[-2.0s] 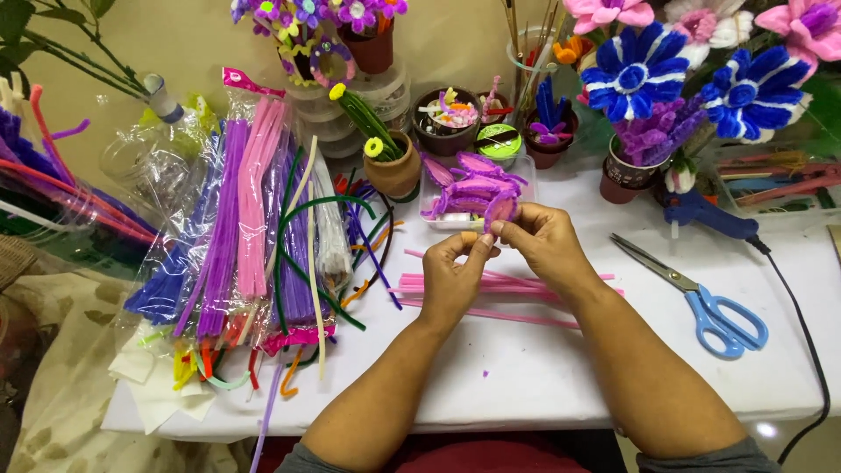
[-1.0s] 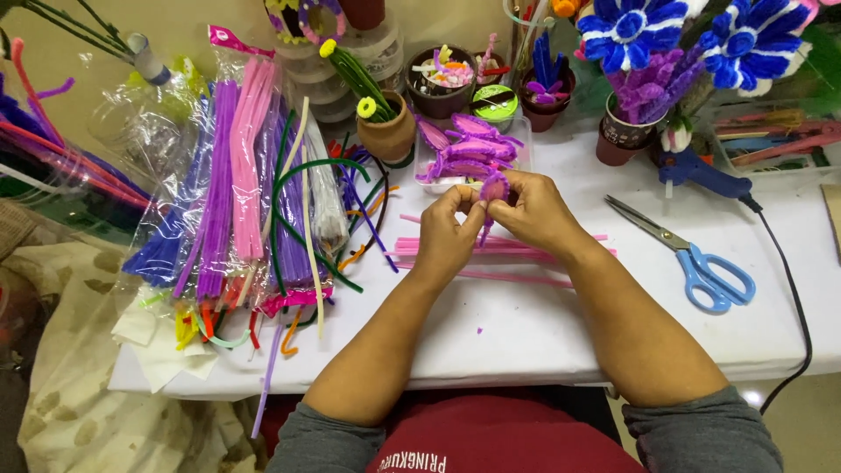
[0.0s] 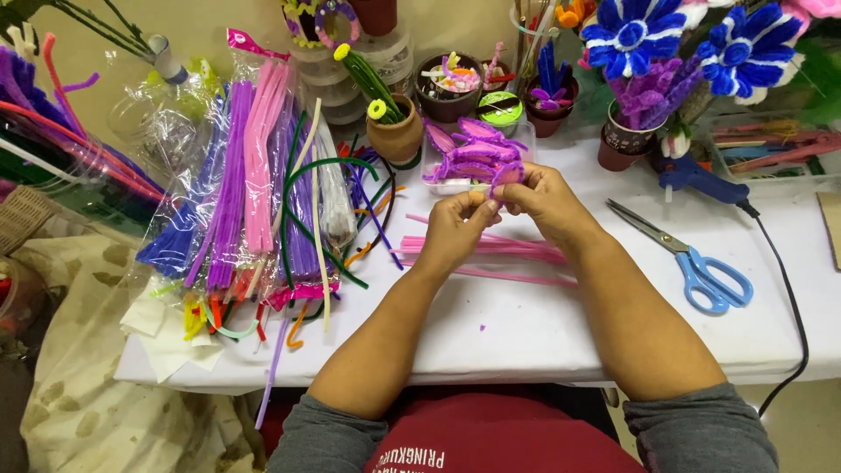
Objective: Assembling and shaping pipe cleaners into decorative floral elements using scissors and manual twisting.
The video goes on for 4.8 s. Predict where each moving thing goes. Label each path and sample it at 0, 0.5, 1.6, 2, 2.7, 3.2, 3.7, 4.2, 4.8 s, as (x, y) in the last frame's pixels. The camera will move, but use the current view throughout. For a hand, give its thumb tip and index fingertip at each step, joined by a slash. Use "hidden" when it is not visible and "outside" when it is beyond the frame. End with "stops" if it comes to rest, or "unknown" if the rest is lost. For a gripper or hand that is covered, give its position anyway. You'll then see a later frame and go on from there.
pink and purple pipe cleaner petal: (506, 177) (511, 188) (511, 193) (516, 197) (513, 185) (510, 189) (515, 181) (522, 177) (530, 171)
left hand: (500, 202)/(502, 207) (502, 208)/(503, 211) (503, 208)/(505, 215) stops
right hand: (495, 195)/(499, 194) (497, 184)/(504, 186) (498, 174)/(507, 176) (498, 177)/(513, 185) (505, 161)/(512, 167) (505, 162)/(511, 166) (516, 154)/(520, 156) (530, 147)/(535, 150) (541, 141)/(546, 144)

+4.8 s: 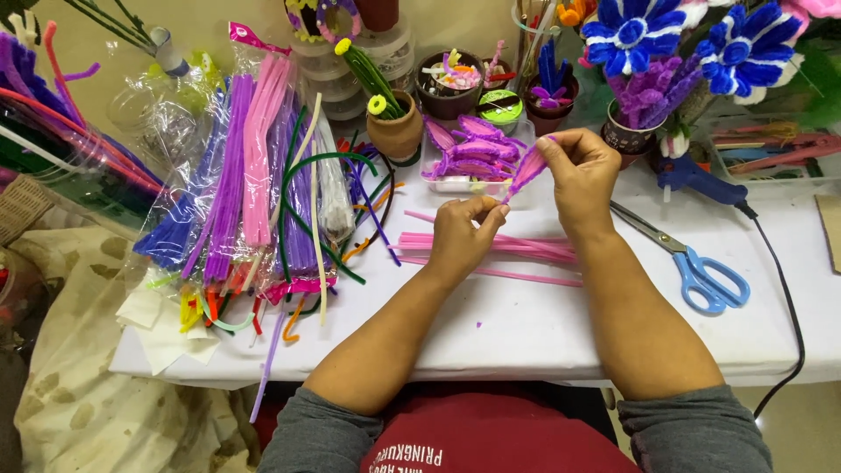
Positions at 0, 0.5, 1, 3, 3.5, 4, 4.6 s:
pink and purple pipe cleaner petal: (530, 167) (532, 170) (528, 173) (507, 164) stops
single pink pipe cleaner: hidden (508, 239) (508, 239) (504, 233) (505, 225) (493, 167) (475, 178)
right hand: (541, 137)/(545, 140) (540, 138)/(545, 139) (533, 142)/(540, 141) (484, 232)/(487, 239) (487, 225)/(487, 230) (489, 178)/(485, 173) (472, 186)/(467, 185)

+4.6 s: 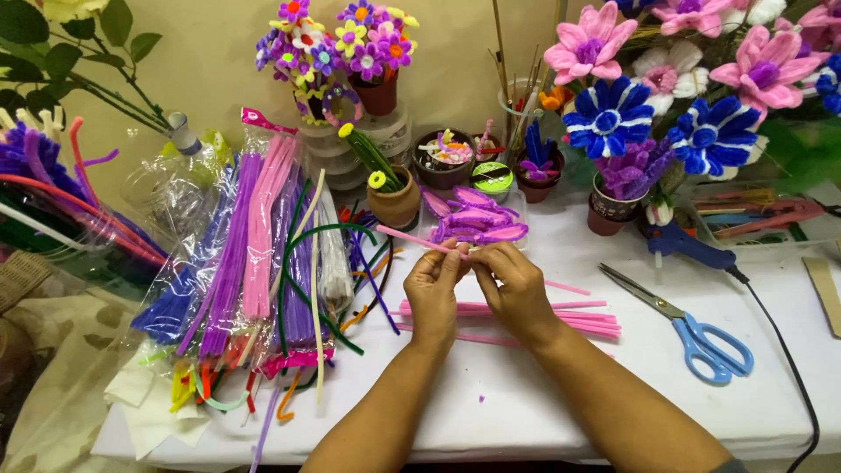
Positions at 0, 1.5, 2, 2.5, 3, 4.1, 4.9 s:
bundle of pink pipe cleaners: (499, 317) (499, 317) (502, 312) (507, 287) (645, 240) (530, 298) (543, 303)
single pink pipe cleaner: (476, 258) (513, 296) hidden hidden hidden hidden hidden
left hand: (456, 251)/(455, 242) (419, 281)/(420, 273) (448, 337)/(449, 298) (454, 277)/(458, 274) (509, 354)/(519, 370) (305, 241)/(287, 223) (306, 232)/(304, 230)
right hand: (473, 260)/(468, 260) (582, 287)/(578, 276) (539, 355)/(537, 297) (544, 308)/(539, 293) (595, 241)/(590, 237) (524, 312)/(517, 280) (519, 306)/(517, 292)

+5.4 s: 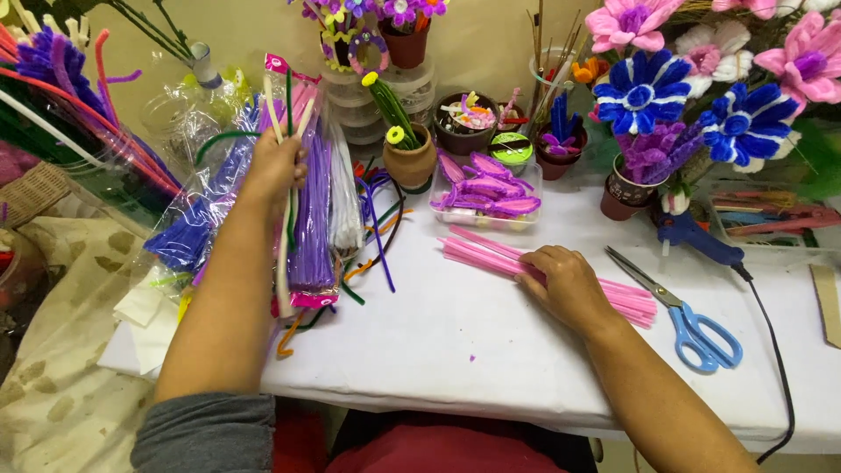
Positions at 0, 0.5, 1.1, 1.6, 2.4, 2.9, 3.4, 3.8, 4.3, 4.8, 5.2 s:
bunch of cream and green pipe cleaners: (282, 184) (426, 233) (476, 262) (478, 259) (474, 263) (513, 270) (514, 271) (524, 266) (485, 292) (480, 295) (519, 269)
left hand: (296, 139)/(297, 129) (461, 193)/(473, 205) (502, 243)/(515, 259) (501, 235)/(502, 267) (486, 228)/(496, 238) (483, 246)/(490, 197) (500, 257)/(526, 229) (504, 269)/(524, 238) (489, 226)/(496, 213) (485, 228)/(492, 222) (518, 274)/(523, 261)
right hand: (522, 273)/(521, 260) (496, 222)/(494, 202) (543, 196)/(534, 196) (518, 205)/(508, 215) (532, 202)/(517, 208) (551, 193)/(536, 201) (556, 192)/(531, 190) (563, 187)/(547, 193) (494, 226)/(481, 241) (484, 233)/(473, 262) (576, 204)/(557, 217)

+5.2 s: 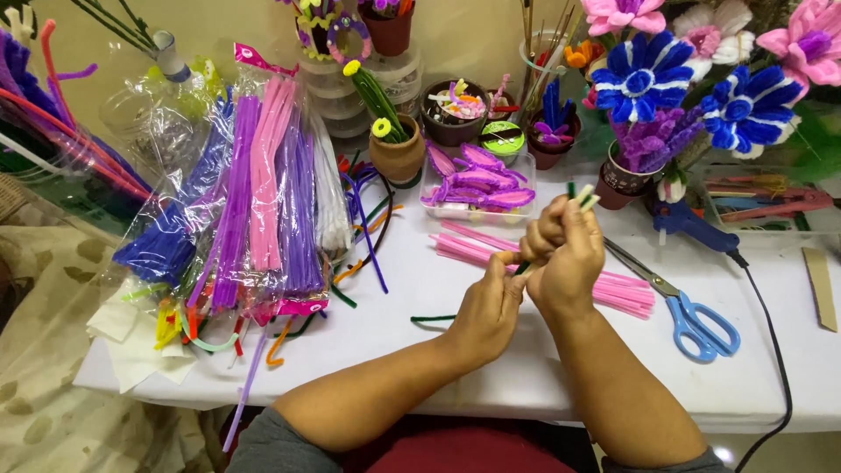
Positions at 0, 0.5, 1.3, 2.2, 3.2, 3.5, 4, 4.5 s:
bundle of pink pipe cleaners: (541, 271) (541, 271) (541, 271) (541, 271) (540, 268) (510, 261) (481, 252) (481, 253)
bunch of cream and green pipe cleaners: (518, 272) (558, 235) (568, 258) (225, 169) (232, 164) stops
left hand: (515, 274)/(520, 260) (495, 245)/(500, 266) (518, 281)/(508, 297) (228, 159)/(224, 177) (272, 186)/(244, 157) (341, 199)/(326, 167) (435, 269)/(439, 256) (432, 252)/(436, 258)
right hand: (574, 200)/(554, 214) (662, 195)/(650, 201) (759, 201)/(729, 214) (754, 188)/(729, 196) (535, 283)/(543, 254) (507, 269)/(502, 254) (489, 262)/(487, 249) (488, 256)/(491, 254)

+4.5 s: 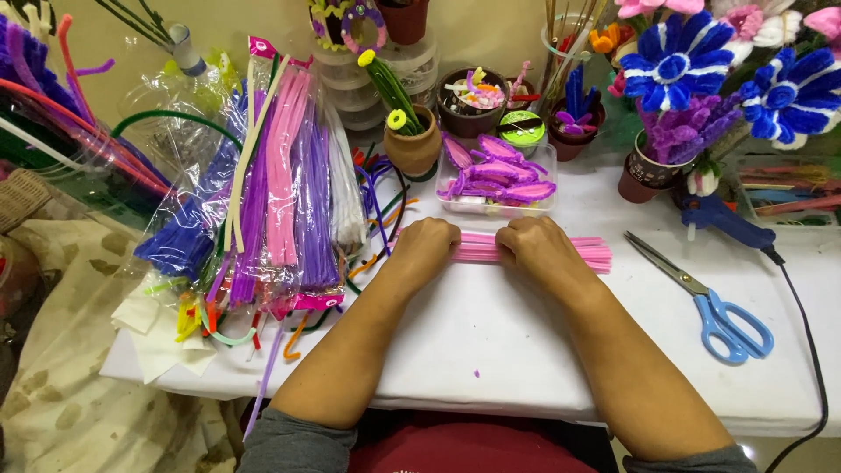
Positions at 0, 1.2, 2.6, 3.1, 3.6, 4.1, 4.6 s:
single pink pipe cleaner: hidden (422, 189) (510, 237) (507, 227) (471, 228) (441, 212) (488, 238)
left hand: (446, 247)/(451, 252) (394, 175)/(402, 170) (473, 250)/(476, 254) (468, 239)/(471, 236) (453, 205)/(491, 215) (427, 188)/(458, 218) (484, 229)/(491, 264)
right hand: (504, 251)/(507, 249) (495, 232)/(491, 211) (554, 208)/(556, 183) (556, 205)/(560, 194) (472, 254)/(474, 257) (434, 282)/(439, 289) (501, 223)/(503, 200)

